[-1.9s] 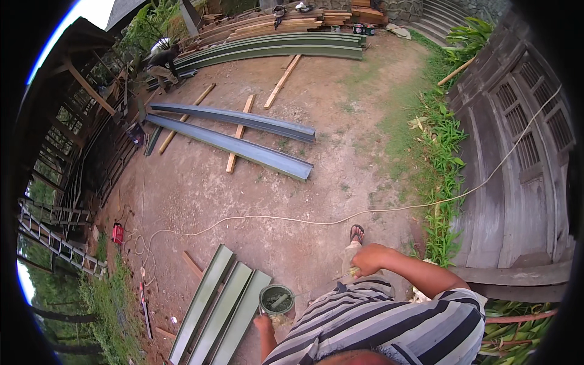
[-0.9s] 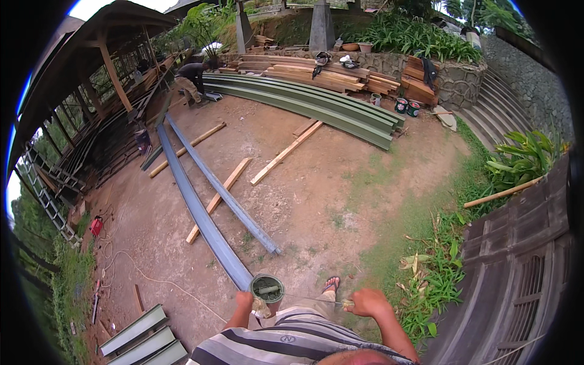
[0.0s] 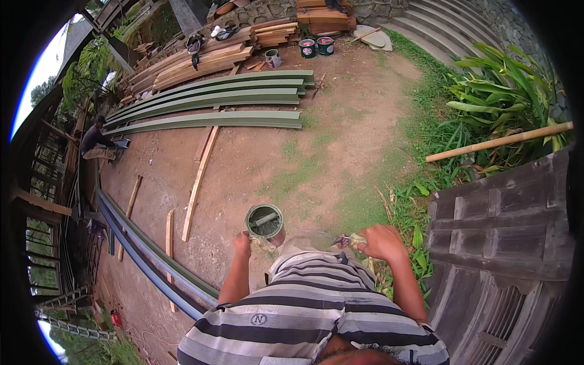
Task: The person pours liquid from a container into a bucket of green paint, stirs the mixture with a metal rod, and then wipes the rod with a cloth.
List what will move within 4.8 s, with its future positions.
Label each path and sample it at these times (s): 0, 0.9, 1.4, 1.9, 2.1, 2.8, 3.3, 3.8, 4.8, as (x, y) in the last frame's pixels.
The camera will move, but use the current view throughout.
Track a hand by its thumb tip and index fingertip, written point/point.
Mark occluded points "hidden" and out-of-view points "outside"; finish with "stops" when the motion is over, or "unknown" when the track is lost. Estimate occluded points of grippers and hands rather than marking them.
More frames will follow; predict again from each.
small bucket of green paint: (265, 224) (320, 95) (329, 53) (325, 55) (322, 56) (312, 56) stops
paint roller with long metal rod handle: (315, 232) (358, 60) (360, 28) (346, 26) (338, 27) (330, 38) (330, 40) (331, 43) (333, 50)
paint-stained cloth rag: (261, 246) (319, 109) (331, 63) (329, 62) (325, 62) (306, 65) (316, 54) stops
left hand: (247, 233)/(249, 232) (306, 99)/(308, 103) (320, 56)/(321, 60) (319, 58)/(319, 61) (318, 60)/(317, 63) (306, 59)/(301, 62) (327, 54)/(322, 54) (325, 47)/(324, 48) (333, 48)/(333, 49)
right hand: (358, 246)/(365, 240) (385, 58)/(387, 59) (385, 26)/(383, 27) (364, 21)/(364, 22) (354, 22)/(352, 23) (344, 32)/(341, 33) (344, 32)/(341, 33) (347, 35)/(346, 36) (354, 45)/(353, 44)

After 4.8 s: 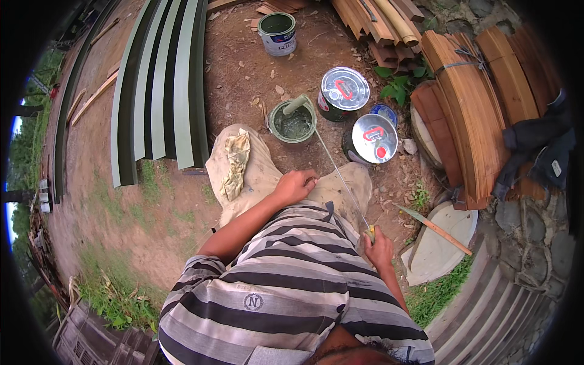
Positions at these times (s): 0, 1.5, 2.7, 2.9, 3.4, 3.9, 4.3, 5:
paint roller with long metal rod handle: (338, 172) (344, 180) (347, 179) (347, 183) (386, 175) (419, 164) (408, 157) (417, 122)
green thinner can with silver top: (342, 94) (342, 94) (342, 94) (342, 94) (342, 94) (344, 91) (337, 87) (193, 97)
left hand: (316, 182)/(316, 180) (316, 183)/(318, 180) (316, 182)/(318, 179) (316, 181)/(318, 178) (334, 104)/(335, 104) (345, 88)/(338, 91) (341, 80)/(339, 83) (191, 74)/(183, 66)
right hand: (364, 235)/(372, 229) (389, 238)/(396, 236) (382, 238)/(392, 236) (382, 238)/(392, 236) (371, 236)/(374, 240) (383, 230)/(383, 236) (381, 229)/(383, 232) (380, 200)/(380, 203)

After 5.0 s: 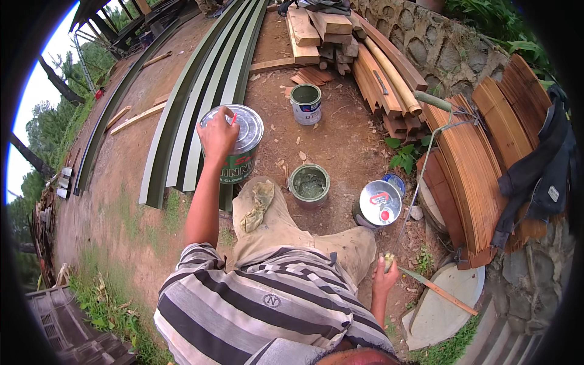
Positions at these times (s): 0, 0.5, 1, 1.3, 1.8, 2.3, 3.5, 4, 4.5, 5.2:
paint roller with long metal rod handle: (418, 184) (344, 196) (323, 206) (338, 225) (336, 234) stops
green thinner can with silver top: (233, 144) (222, 169) (236, 168) (251, 168) (254, 160) (267, 154) (268, 148) stops
left hand: (234, 125)/(229, 117) (213, 151)/(208, 142) (244, 146)/(240, 139) (292, 158)/(295, 158) (298, 154)/(299, 156) (309, 156)/(309, 158) (313, 149)/(313, 149) (314, 152)/(314, 152) (315, 153)/(314, 154) (314, 155)/(313, 156)
right hand: (381, 257)/(381, 261) (352, 262)/(359, 265) (344, 265)/(353, 263) (357, 283)/(368, 282) (356, 285)/(365, 285) (363, 277)/(371, 277) (365, 284)/(372, 271) stops

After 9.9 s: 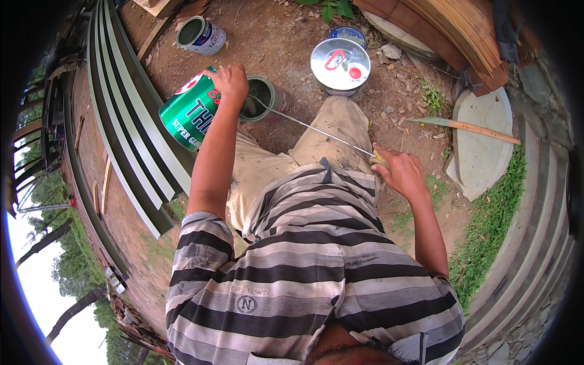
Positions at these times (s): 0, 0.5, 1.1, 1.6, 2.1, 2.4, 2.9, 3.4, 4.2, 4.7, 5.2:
paint roller with long metal rod handle: (317, 130) (317, 128) (316, 130) (315, 129) (305, 125) (262, 107) (219, 91) (216, 101) (209, 104) (210, 102) (214, 107)
green thinner can with silver top: (191, 110) (190, 111) (188, 114) (201, 94) (204, 113) (209, 110) stops
left hand: (234, 75)/(236, 76) (233, 75)/(235, 77) (226, 75)/(228, 75) (192, 87)/(185, 84) (196, 116)/(192, 117) (207, 115)/(203, 114) stops
right hand: (376, 167)/(377, 144) (381, 164)/(380, 144) (379, 166)/(380, 146) (378, 167)/(381, 146) (389, 159)/(371, 116) (314, 87)/(319, 77) (217, 27)/(233, 45) (207, 51)/(225, 68) (201, 61)/(220, 76) (194, 60)/(217, 74) (203, 63)/(227, 79)

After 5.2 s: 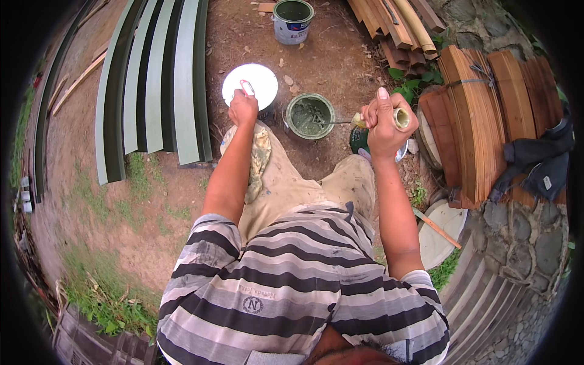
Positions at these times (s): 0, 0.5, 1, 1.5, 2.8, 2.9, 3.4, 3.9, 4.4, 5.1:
paint roller with long metal rod handle: (349, 122) (352, 119) (349, 119) (353, 117) (320, 120) (318, 118) (345, 117) (339, 123) (355, 122) (355, 128)
right hand: (383, 90)/(384, 118) (390, 85)/(387, 110) (388, 87)/(385, 112) (402, 91)/(390, 110) (330, 85)/(340, 98) (323, 87)/(333, 100) (374, 83)/(370, 105) (339, 111)/(358, 127) (380, 97)/(387, 121) (382, 107)/(388, 132)

